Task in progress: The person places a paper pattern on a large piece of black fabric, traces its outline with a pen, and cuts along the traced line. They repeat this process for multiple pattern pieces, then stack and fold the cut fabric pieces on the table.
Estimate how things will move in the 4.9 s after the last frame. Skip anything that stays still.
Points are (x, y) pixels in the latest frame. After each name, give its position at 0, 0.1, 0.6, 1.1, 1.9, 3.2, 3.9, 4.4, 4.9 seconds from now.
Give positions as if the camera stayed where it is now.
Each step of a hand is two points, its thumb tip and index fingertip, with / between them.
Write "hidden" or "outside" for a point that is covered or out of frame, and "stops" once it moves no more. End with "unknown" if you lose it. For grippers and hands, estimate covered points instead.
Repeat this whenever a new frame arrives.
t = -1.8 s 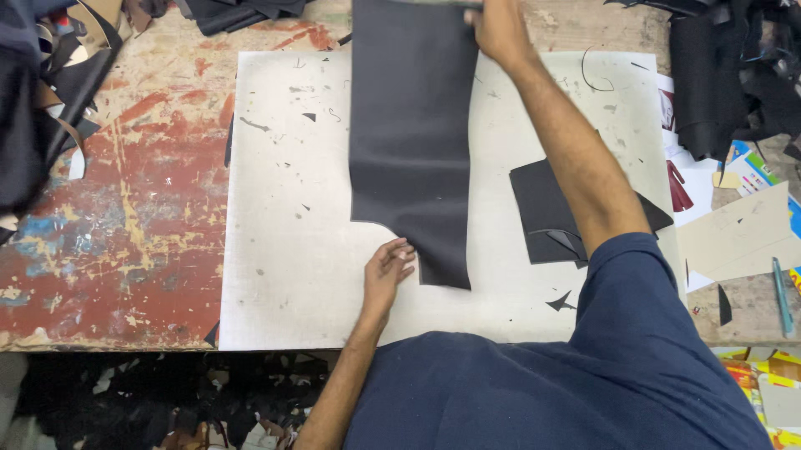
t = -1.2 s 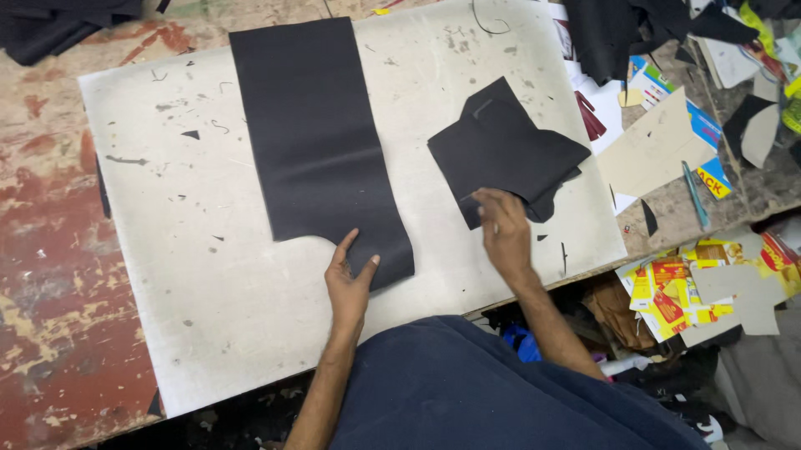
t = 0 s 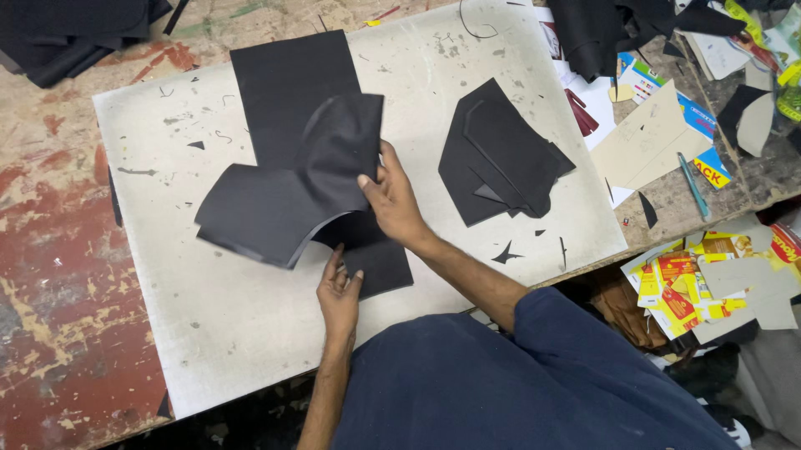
folded curved black fabric piece: (300, 188) (330, 179) (341, 188) (364, 195) stops
stack of small black fabric pieces: (503, 153) (503, 153) (503, 153) (503, 153) (503, 153) (507, 157) (508, 156) (512, 157) (514, 175)
left hand: (362, 274)/(342, 246) (362, 275)/(345, 245) (361, 274)/(345, 244) (361, 278)/(344, 247) (360, 272)/(342, 247) (353, 255)/(316, 244) stops
right hand: (358, 176)/(364, 136) (378, 189)/(394, 150) (388, 205)/(407, 167) (386, 205)/(409, 170) (466, 251)/(464, 243) (515, 171)/(541, 135) (510, 170)/(527, 147) (510, 173)/(519, 141) (481, 200)/(474, 195)

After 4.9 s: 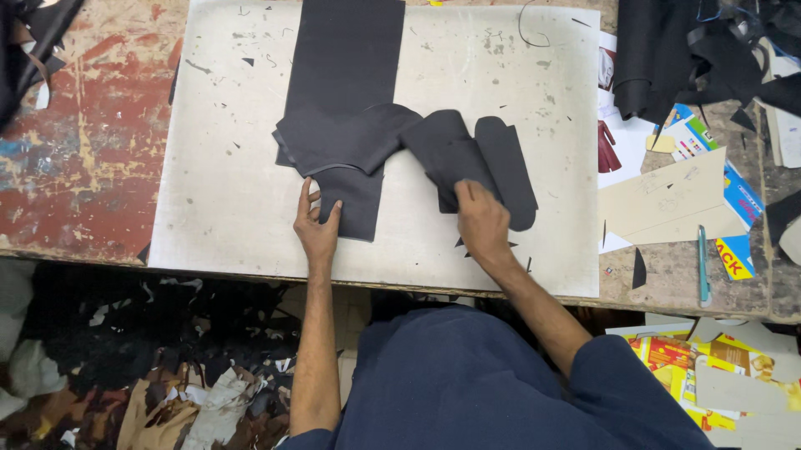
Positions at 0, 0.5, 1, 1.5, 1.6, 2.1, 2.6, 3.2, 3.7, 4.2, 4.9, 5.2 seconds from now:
stack of small black fabric pieces: (473, 162) (471, 166) (491, 166) (489, 166) (490, 167) (483, 150) (328, 145) stops
long black fabric panel: (645, 60) (645, 60) (645, 60) (645, 60) (645, 60) (645, 60) (645, 60) (645, 60) (660, 29) (542, 90) (522, 134) (522, 134)
left hand: (339, 204)/(309, 176) (338, 204)/(307, 176) (337, 205)/(307, 178) (339, 206)/(311, 179) (340, 208)/(312, 181) (342, 209)/(317, 183) (343, 211)/(330, 188) (331, 218)/(304, 190) (345, 235)/(303, 215) (491, 243)/(461, 210) (454, 206)/(406, 203) (444, 237)/(382, 231)
right hand: (470, 197)/(463, 187) (452, 201)/(447, 184) (518, 192)/(548, 176) (507, 195)/(542, 183) (506, 195)/(544, 177) (501, 149)/(508, 131) (372, 167)/(342, 145) (478, 158)/(495, 125) (605, 74)/(667, 49) (521, 174)/(547, 115) (521, 231)/(513, 216) (501, 221)/(492, 198)

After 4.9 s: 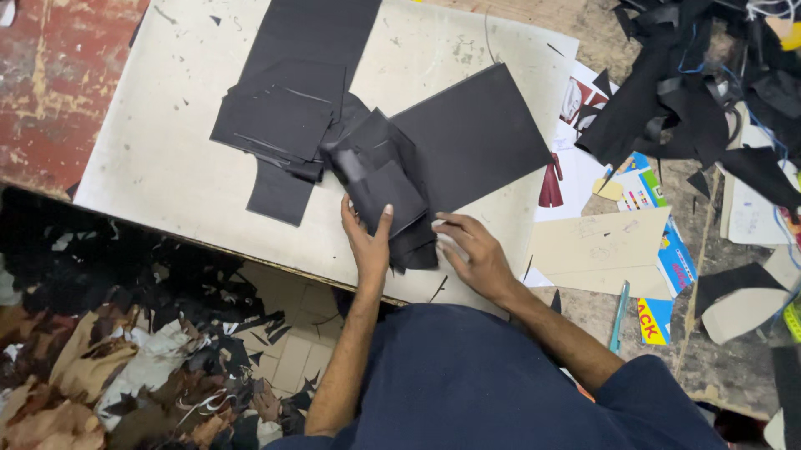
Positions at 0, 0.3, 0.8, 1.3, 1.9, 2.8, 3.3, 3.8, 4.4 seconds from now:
long black fabric panel: (463, 140) (463, 140) (463, 140) (463, 140) (463, 140) (395, 170) (398, 165) (452, 145) (452, 145)
stack of small black fabric pieces: (382, 185) (372, 192) (375, 195) (349, 194) (356, 197) (475, 191) (471, 193) (418, 160) (392, 173)
left hand: (390, 209)/(347, 196) (376, 238)/(314, 220) (343, 247)/(303, 237) (355, 225)/(335, 211) (349, 224)/(343, 207) (317, 242)/(292, 231) (312, 239)/(297, 239) (308, 234)/(287, 220) (319, 236)/(297, 226)
right hand: (441, 249)/(436, 232) (430, 235)/(426, 210) (410, 225)/(430, 174) (392, 239)/(371, 210) (396, 225)/(393, 187) (492, 213)/(500, 201) (484, 217)/(501, 198) (438, 182)/(443, 154) (410, 182)/(409, 160)

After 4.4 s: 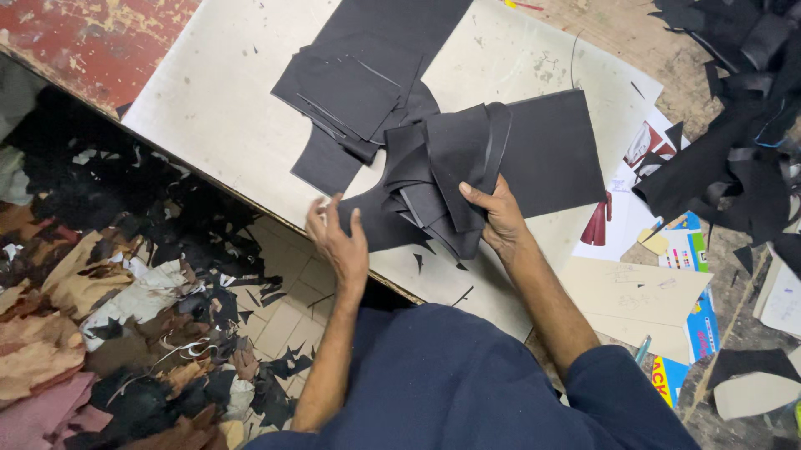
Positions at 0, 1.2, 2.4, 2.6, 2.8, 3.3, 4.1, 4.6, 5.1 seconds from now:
long black fabric panel: (532, 156) (532, 156) (510, 171) (517, 163) (512, 161) (571, 133) (764, 50) (733, 37) (733, 37)
stack of small black fabric pieces: (444, 172) (420, 195) (414, 185) (415, 184) (415, 186) (438, 189) (658, 30) (654, 11) (654, 11)
left hand: (355, 215)/(338, 200) (406, 220)/(393, 204) (369, 221)/(321, 204) (373, 212)/(326, 195) (387, 206)/(353, 197) (417, 189)/(397, 172) (643, 11)/outside (335, 112)/(314, 109) (343, 158)/(319, 160)
right hand: (463, 185)/(465, 163) (457, 274)/(451, 259) (549, 186)/(569, 168) (571, 166)/(604, 157) (564, 169)/(584, 168) (607, 153)/(603, 139) outside (631, 123)/(642, 100) (442, 24)/(476, 14)

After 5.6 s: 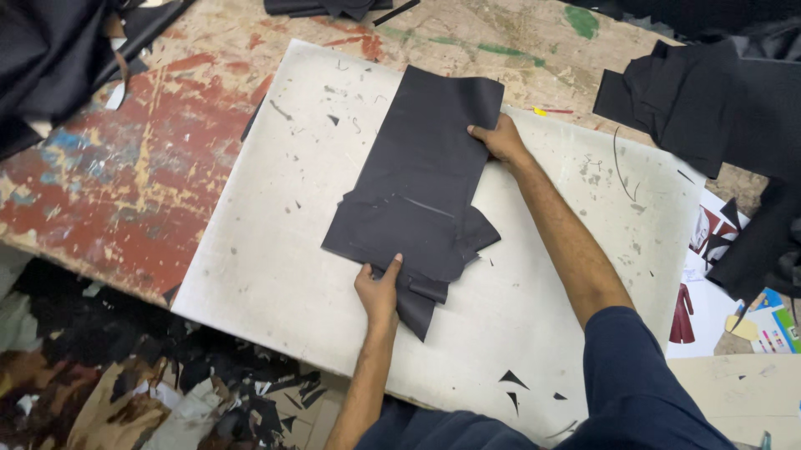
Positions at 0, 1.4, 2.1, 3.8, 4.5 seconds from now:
long black fabric panel: (428, 156) (523, 57) stops
stack of small black fabric pieces: (400, 235) (490, 36) hidden hidden hidden
left hand: (399, 256)/(393, 255) (411, 174)/(396, 136) (346, 316)/(323, 283) (428, 420)/(413, 380) outside
right hand: (470, 128)/(474, 121) (524, 263)/(537, 227) (536, 296)/(585, 274) outside outside

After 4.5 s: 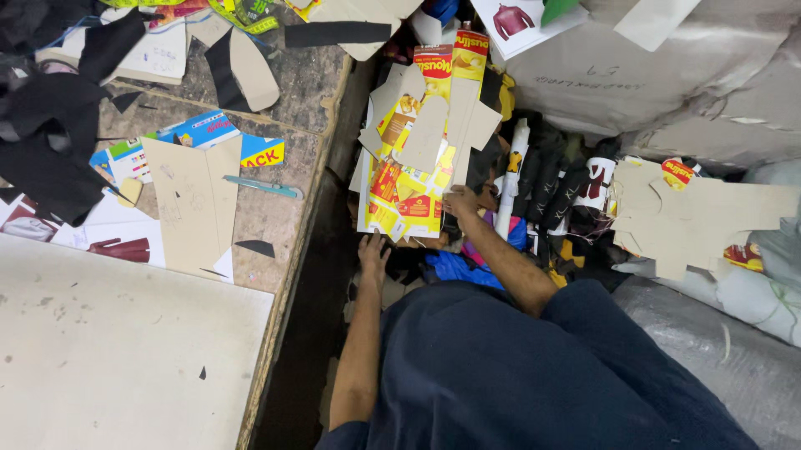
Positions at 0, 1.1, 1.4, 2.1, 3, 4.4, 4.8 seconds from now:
large beige cardboard pattern: (471, 125) (465, 133) (466, 129) (557, 154) (160, 170) hidden hidden
left hand: (376, 217)/(369, 218) (376, 197)/(371, 191) (378, 198)/(371, 192) (398, 260)/(401, 254) (378, 391)/(378, 389) outside outside
right hand: (434, 183)/(444, 173) (439, 180)/(445, 170) (441, 165)/(448, 163) (580, 193)/(576, 183) (225, 157)/(219, 120) outside outside

